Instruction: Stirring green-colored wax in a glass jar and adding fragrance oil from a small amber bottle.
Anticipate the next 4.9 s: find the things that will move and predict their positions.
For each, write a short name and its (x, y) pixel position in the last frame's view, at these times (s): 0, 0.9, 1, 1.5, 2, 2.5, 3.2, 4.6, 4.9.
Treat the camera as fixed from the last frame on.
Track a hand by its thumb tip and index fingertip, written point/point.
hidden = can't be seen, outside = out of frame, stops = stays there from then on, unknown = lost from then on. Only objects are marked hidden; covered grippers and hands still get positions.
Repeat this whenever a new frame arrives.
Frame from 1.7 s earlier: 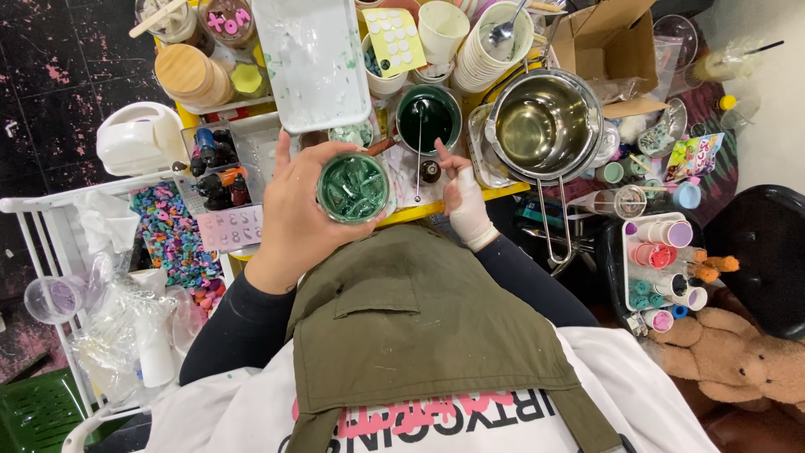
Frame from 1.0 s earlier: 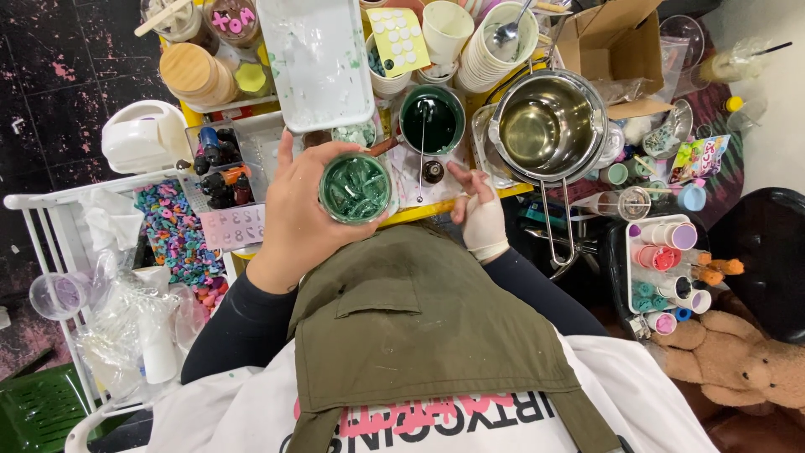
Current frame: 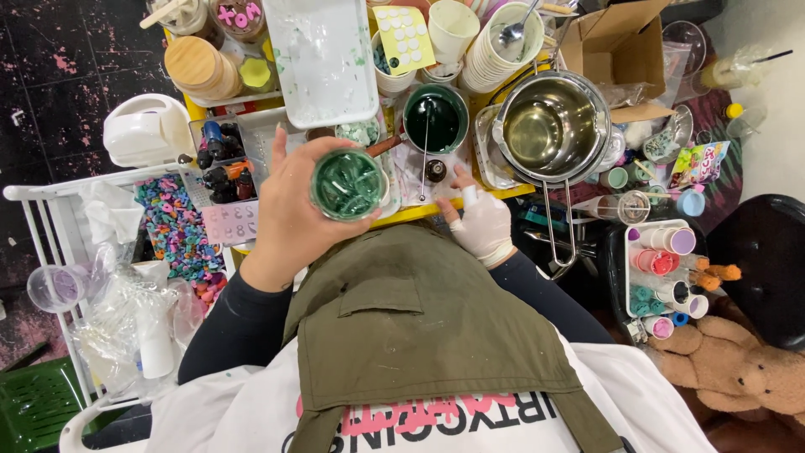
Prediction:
glass jar of green wax chunks: (347, 184) (261, 128) (262, 127) (269, 132) (276, 137) (275, 136) (272, 137) (287, 132) (287, 132)
left hand: (374, 209)/(344, 157) (283, 153)/(245, 102) (281, 151)/(247, 102) (272, 165)/(273, 112) (264, 166)/(283, 121) (259, 164)/(283, 114) (262, 140)/(261, 122) (269, 215)/(250, 199) (315, 219)/(305, 204)
right hand: (439, 203)/(459, 170) (445, 197)/(450, 181) (446, 197)/(451, 182) (442, 208)/(440, 194) (445, 205)/(443, 194) (444, 204)/(442, 191) (442, 201)/(441, 187) (429, 185)/(419, 181) (450, 227)/(436, 218)

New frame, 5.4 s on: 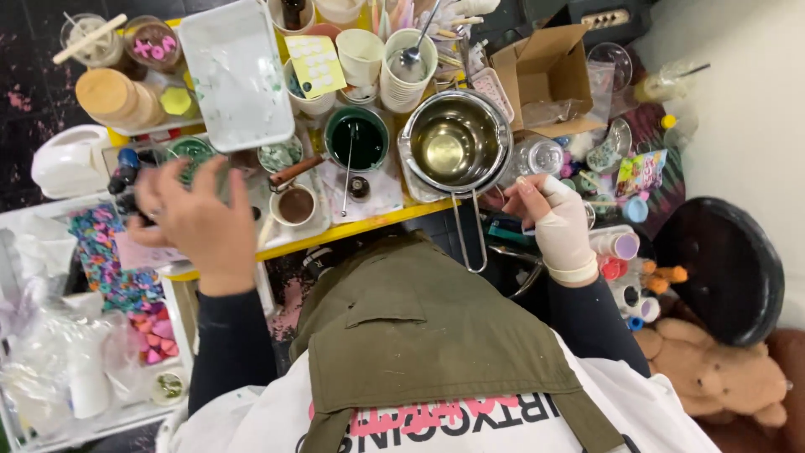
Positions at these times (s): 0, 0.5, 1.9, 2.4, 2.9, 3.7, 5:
wooden wick-holder stick: (267, 229) (267, 229) (277, 223) (271, 238) (284, 224) (217, 188) (174, 157)
left hand: (238, 183)/(226, 173) (244, 178)/(190, 145) (278, 258)/(278, 238) (263, 269)/(266, 247) (266, 271)/(263, 273) (198, 231)/(189, 218) (162, 184)/(169, 171)
right hand: (523, 186)/(511, 197) (509, 175)/(500, 185) (499, 172)/(490, 181) (517, 176)/(508, 184) (400, 256)/(388, 252) (247, 186)/(230, 176) (191, 175)/(191, 164)

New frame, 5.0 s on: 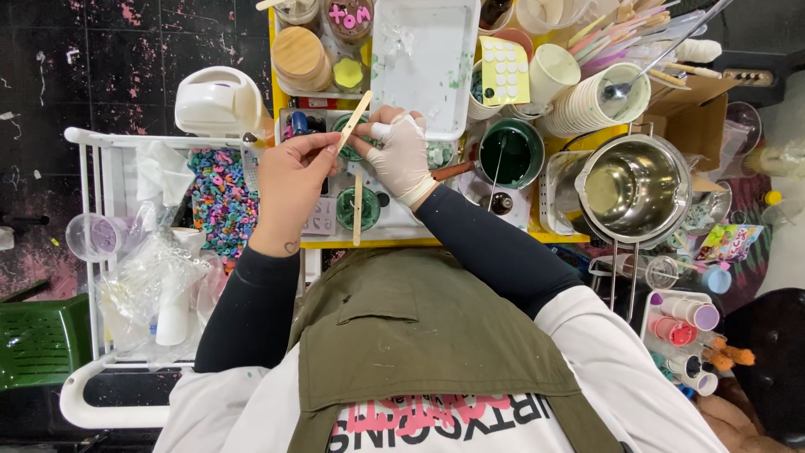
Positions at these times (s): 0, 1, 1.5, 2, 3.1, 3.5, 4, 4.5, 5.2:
small amber bottle: (499, 203) (499, 203) (499, 203) (499, 203) (499, 203) (499, 203) (499, 203) (499, 203) (525, 188)
left hand: (333, 147)/(338, 136) (337, 149)/(338, 139) (345, 163)/(340, 151) (345, 159)/(346, 150) (322, 150)/(302, 106) (351, 212)/(341, 164) (531, 240)/(534, 205) (534, 198)/(522, 171) (535, 200)/(532, 182)
right hand: (353, 143)/(356, 133) (372, 133)/(371, 112) (348, 132)/(351, 124) (348, 132)/(352, 122) (407, 174)/(410, 143) (535, 292)/(552, 278) (713, 260)/(722, 252) (716, 236)/(704, 233) (705, 228)/(688, 227)

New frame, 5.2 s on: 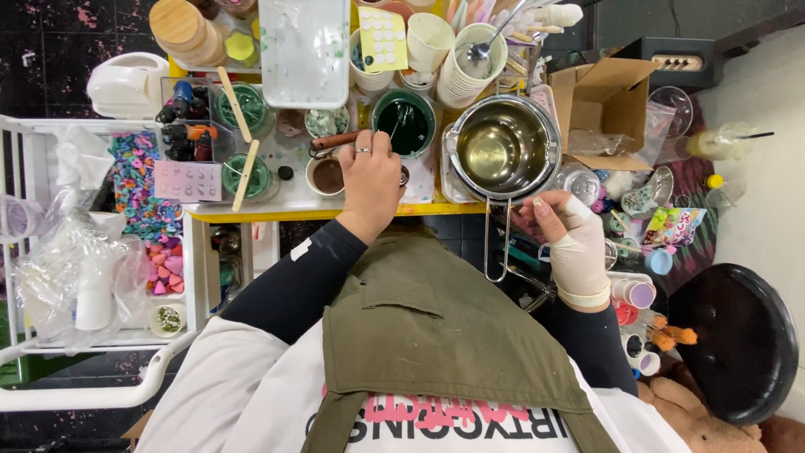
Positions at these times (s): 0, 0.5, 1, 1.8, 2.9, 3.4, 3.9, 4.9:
small amber bottle: (400, 175) (308, 162) (268, 141) (276, 155) stops
steel melting pot with wire handle: (503, 147) (503, 147) (503, 147) (503, 147) (503, 147) (503, 147) (509, 154) (537, 154)
long metal stirring spoon: (394, 132) (394, 132) (394, 132) (394, 132) (381, 151) (379, 147) (382, 145) (389, 148)
left hand: (402, 186)/(392, 168) (321, 186)/(293, 157) (274, 153)/(251, 138) (278, 170)/(258, 156) (380, 190)/(350, 190) (370, 175)/(354, 177) (369, 176)/(350, 170) (347, 142)/(344, 140)
right hand: (540, 204)/(530, 205) (531, 197)/(520, 196) (518, 193)/(509, 193) (511, 191)/(502, 191) (535, 223)/(521, 245) (489, 241)/(475, 242) (475, 243)/(473, 246) (515, 252)/(510, 254)

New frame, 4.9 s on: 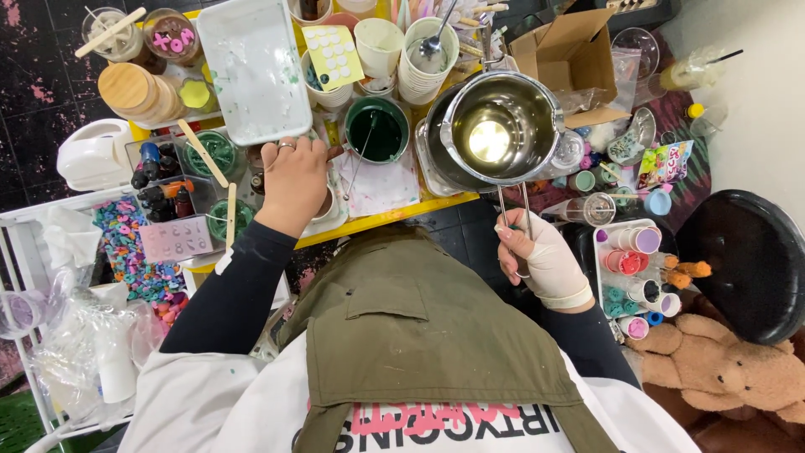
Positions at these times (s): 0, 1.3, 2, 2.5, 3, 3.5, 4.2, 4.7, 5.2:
steel melting pot with wire handle: (502, 127) (502, 118) (497, 114) (475, 104) (386, 101) (351, 132) (348, 147) stops
green wax pitcher with wooden handle: (376, 131) (368, 147) (353, 119) (327, 116) (246, 70) (233, 80) (249, 99) (252, 102) (262, 103)
long metal stirring spoon: (361, 156) (366, 182) (348, 167) (317, 169) (210, 144) (187, 152) (205, 169) (208, 171) (220, 169)
left hand: (319, 160)/(315, 158) (312, 187)/(299, 187) (283, 179)/(270, 176) (244, 183)/(229, 188) (114, 167)/(88, 176) (91, 175)/(65, 174) (111, 193)/(92, 195) (116, 189)/(99, 196) (132, 184)/(114, 191)
right hand: (503, 228)/(499, 231) (505, 224)/(502, 226) (502, 222)/(498, 224) (482, 220)/(478, 221) (398, 216)/(398, 219) (353, 224)/(355, 226) (346, 228)/(347, 230) (344, 237)/(346, 239) (341, 228)/(341, 228)

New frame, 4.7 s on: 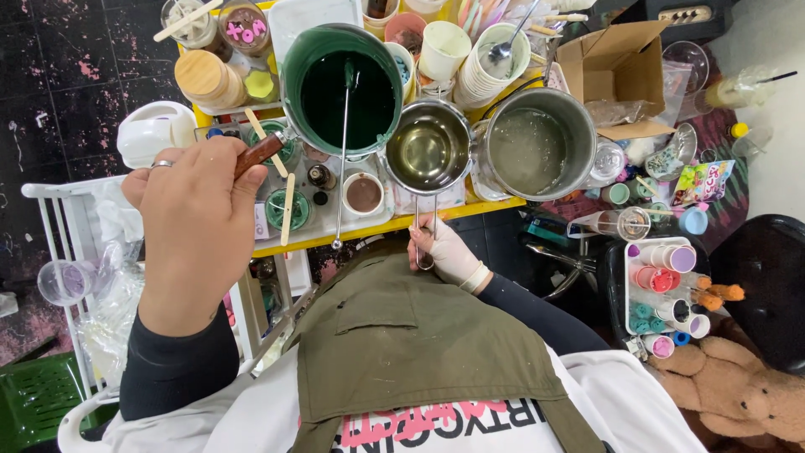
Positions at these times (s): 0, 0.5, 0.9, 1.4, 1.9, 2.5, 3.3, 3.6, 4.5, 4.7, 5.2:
steel melting pot with wire handle: (428, 146) (429, 142) (436, 143) (455, 132) stops
green wax pitcher with wooden handle: (341, 91) (352, 92) (362, 100) (421, 112) (574, 117) (560, 141) (538, 154) (545, 167) (560, 143) stops
long metal stirring spoon: (343, 156) (351, 155) (360, 161) (415, 173) (554, 170) (616, 137) hidden hidden (556, 113) (565, 97) (605, 119)
left hand: (259, 166)/(244, 171) (271, 163)/(254, 167) (282, 169)/(265, 171) (341, 182)/(326, 170) (485, 173)/(477, 169) (489, 167)/(478, 165) (476, 183)/(470, 175) (482, 179)/(477, 174) (492, 163)/(485, 164) (498, 165)/(493, 163) (500, 162)/(495, 164)
right hand: (415, 230)/(414, 232) (410, 221)/(408, 221) (399, 212)/(394, 222) (460, 242)/(471, 242) (540, 206)/(544, 205) (667, 133)/(646, 139) (578, 129)/(563, 156) (529, 120)/(534, 146) (574, 26)/(554, 53) (604, 9)/(581, 38) (680, 48)/(656, 78)

